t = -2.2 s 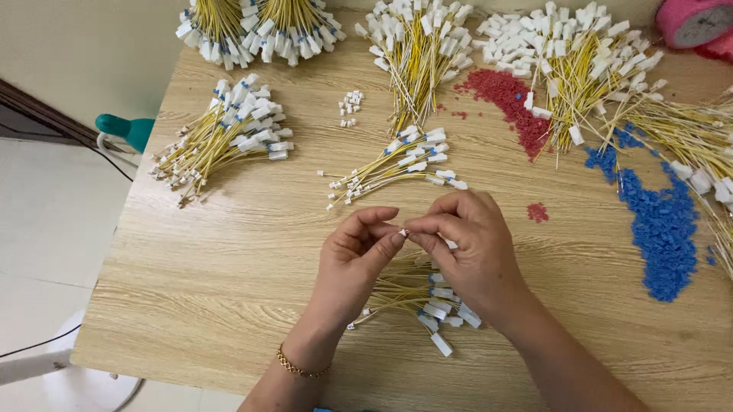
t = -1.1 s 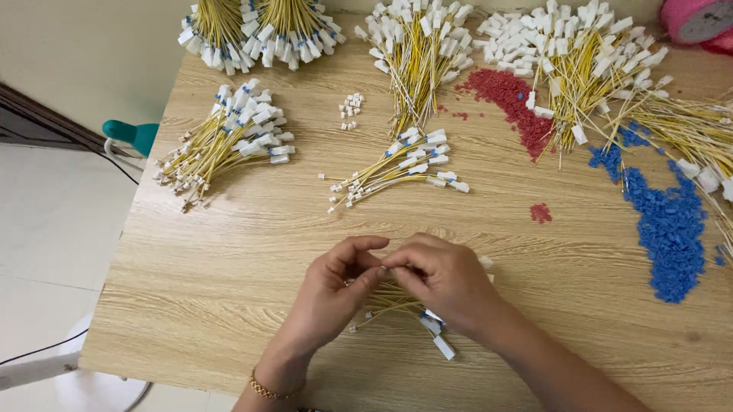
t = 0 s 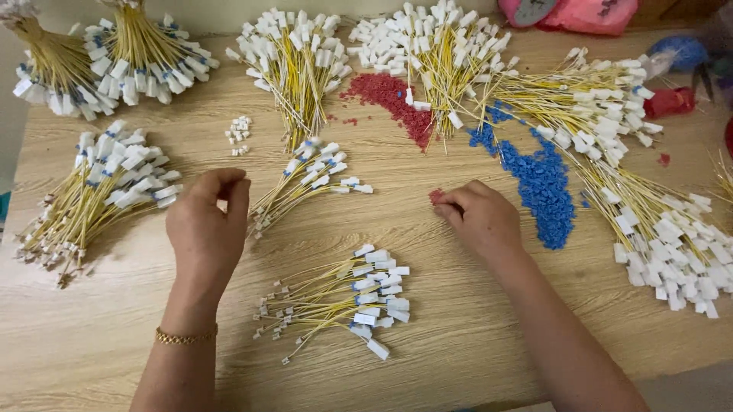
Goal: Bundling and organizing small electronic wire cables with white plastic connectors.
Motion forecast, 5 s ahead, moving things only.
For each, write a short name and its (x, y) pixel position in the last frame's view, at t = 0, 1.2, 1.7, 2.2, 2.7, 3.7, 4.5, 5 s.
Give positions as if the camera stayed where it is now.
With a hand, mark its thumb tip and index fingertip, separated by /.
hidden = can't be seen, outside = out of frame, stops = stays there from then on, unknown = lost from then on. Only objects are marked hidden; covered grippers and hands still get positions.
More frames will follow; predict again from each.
yellow wire with white connectors: (281, 174) (302, 252) (318, 254) (321, 256) (324, 260) (289, 258) hidden hidden
left hand: (246, 182)/(240, 181) (247, 260)/(249, 248) (275, 263)/(279, 252) (288, 267)/(279, 244) (289, 268)/(281, 246) (255, 284)/(257, 269) (244, 204)/(238, 203) (234, 216)/(231, 207)
right hand: (437, 210)/(445, 204) (425, 193)/(423, 192) (359, 238)/(352, 233) (300, 267)/(296, 255) (302, 271)/(300, 259) (298, 272)/(296, 248) (445, 216)/(432, 202) (424, 216)/(429, 209)

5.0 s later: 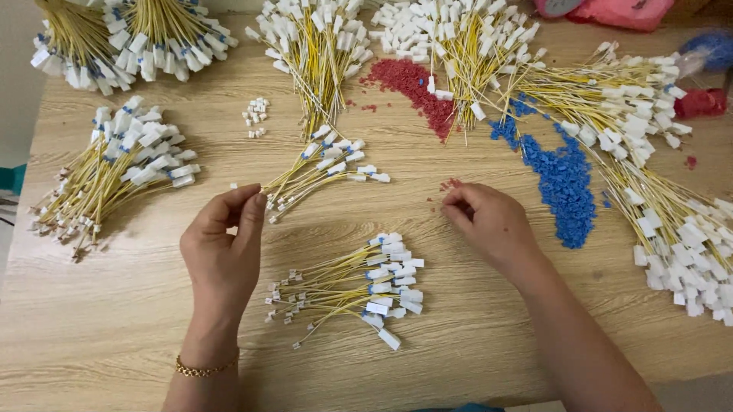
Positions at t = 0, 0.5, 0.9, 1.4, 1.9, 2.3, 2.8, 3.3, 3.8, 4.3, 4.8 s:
yellow wire with white connectors: (300, 174) (297, 182) (310, 190) (331, 214) (344, 226) (343, 234) (342, 237) (340, 252) (330, 232) stops
yellow wire with white connectors: hidden hidden hidden hidden hidden hidden hidden hidden (303, 185) (310, 188) (279, 191)
left hand: (259, 199)/(255, 190) (262, 214)/(262, 205) (264, 224)/(268, 212) (289, 237)/(286, 221) (298, 240)/(294, 224) (303, 243)/(297, 224) (301, 249)/(289, 220) (297, 267)/(288, 238) (246, 225)/(239, 219) (258, 220)/(253, 216) (237, 209)/(232, 205)
right hand: (445, 209)/(451, 202) (425, 198)/(432, 199) (398, 205)/(403, 203) (321, 249)/(310, 237) (315, 237)/(314, 224) (313, 243)/(310, 231) (308, 252)/(304, 245) (306, 266)/(301, 260) (438, 206)/(438, 197) (423, 209)/(427, 203) (409, 202)/(411, 200)

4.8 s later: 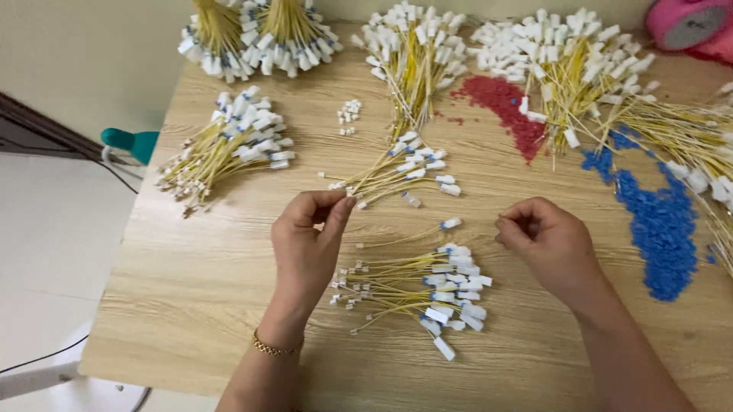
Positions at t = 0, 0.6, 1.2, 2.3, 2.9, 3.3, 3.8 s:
yellow wire with white connectors: (384, 192) (410, 217) (430, 234) (432, 247) (422, 264) hidden hidden
left hand: (348, 202)/(343, 198) (374, 223)/(382, 213) (392, 233)/(387, 213) (391, 246)/(388, 219) (375, 257)/(375, 250) (379, 213)/(370, 203) (371, 208)/(365, 200)
right hand: (503, 225)/(505, 223) (426, 235)/(418, 227) (415, 236)/(412, 225) (414, 248)/(406, 244) (538, 230)/(545, 223) (531, 226)/(536, 219) (503, 237)/(507, 234)

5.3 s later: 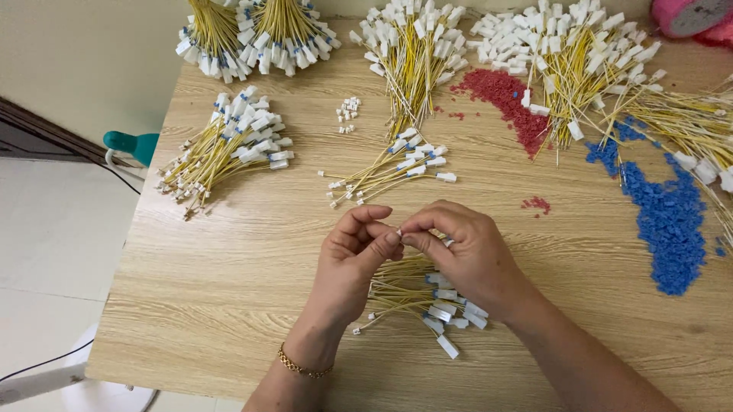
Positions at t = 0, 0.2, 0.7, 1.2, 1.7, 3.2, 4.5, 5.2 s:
yellow wire with white connectors: (431, 237) (430, 240) (418, 296) hidden hidden hidden hidden hidden
yellow wire with white connectors: hidden hidden hidden hidden hidden (400, 185) (395, 218) (407, 231)
left hand: (391, 236)/(387, 214) (389, 238)/(385, 215) (376, 304)/(369, 278) (359, 243)/(357, 234) (360, 238)/(362, 232) (360, 208)/(354, 205) (353, 212)/(358, 214) (367, 233)/(366, 215)
right hand: (407, 239)/(407, 233) (410, 242)/(405, 232) (391, 305)/(385, 296) (463, 244)/(457, 233) (571, 243)/(572, 228) (520, 220)/(526, 218) (406, 224)/(395, 216) (385, 235)/(383, 222)

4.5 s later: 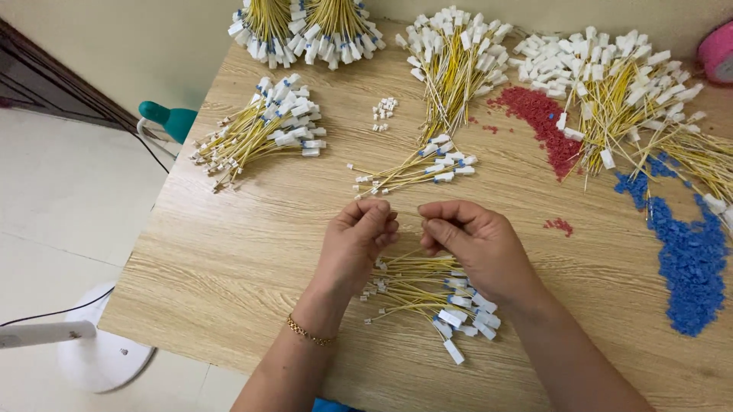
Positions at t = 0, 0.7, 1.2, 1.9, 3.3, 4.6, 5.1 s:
yellow wire with white connectors: (421, 217) (437, 231) (440, 244) (459, 264) hidden hidden hidden
yellow wire with white connectors: hidden hidden hidden hidden (416, 176) (443, 231) (445, 236)
left hand: (381, 206)/(385, 208) (396, 228)/(395, 210) (403, 240)/(401, 214) (412, 255)/(412, 227) (391, 187)/(386, 183) (402, 223)/(399, 209) (407, 230)/(405, 212)
right hand: (434, 225)/(424, 215) (416, 232)/(416, 219) (416, 246)/(418, 237) (434, 258)/(430, 250) (509, 229)/(502, 221) (423, 233)/(422, 224) (426, 239)/(425, 230)

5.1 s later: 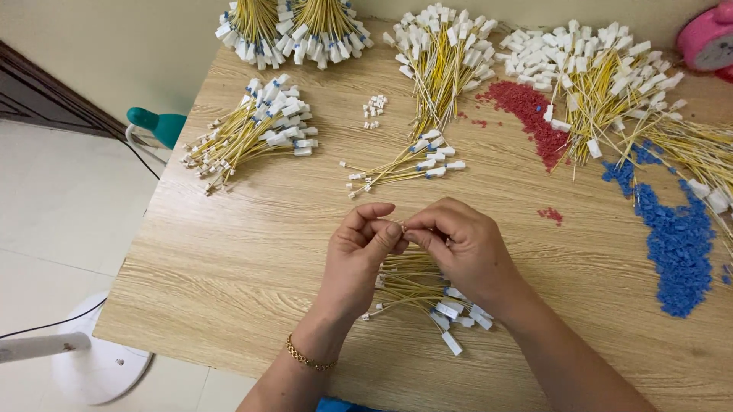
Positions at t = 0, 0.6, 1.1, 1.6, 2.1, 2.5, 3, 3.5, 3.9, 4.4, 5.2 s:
yellow wire with white connectors: (431, 232) (432, 232) (434, 239) (433, 235) (427, 252) hidden hidden hidden hidden hidden hidden
yellow wire with white connectors: hidden hidden hidden hidden hidden (392, 168) (404, 169) (421, 198) (421, 215) (425, 210) (433, 236)
left hand: (393, 228)/(391, 210) (388, 225)/(387, 208) (396, 234)/(394, 213) (388, 230)/(388, 209) (393, 250)/(395, 229) (351, 178)/(348, 167) (362, 173)/(358, 168) (382, 220)/(380, 212) (387, 227)/(390, 219) (386, 227)/(385, 213) (393, 234)/(390, 216)
right hand: (411, 236)/(410, 227) (414, 232)/(418, 224) (412, 244)/(412, 232) (416, 242)/(409, 232) (405, 254)/(404, 246) (465, 230)/(460, 216) (545, 220)/(551, 214) (523, 213)/(530, 215) (432, 228)/(427, 223) (413, 235)/(404, 229) (408, 238)/(404, 228)

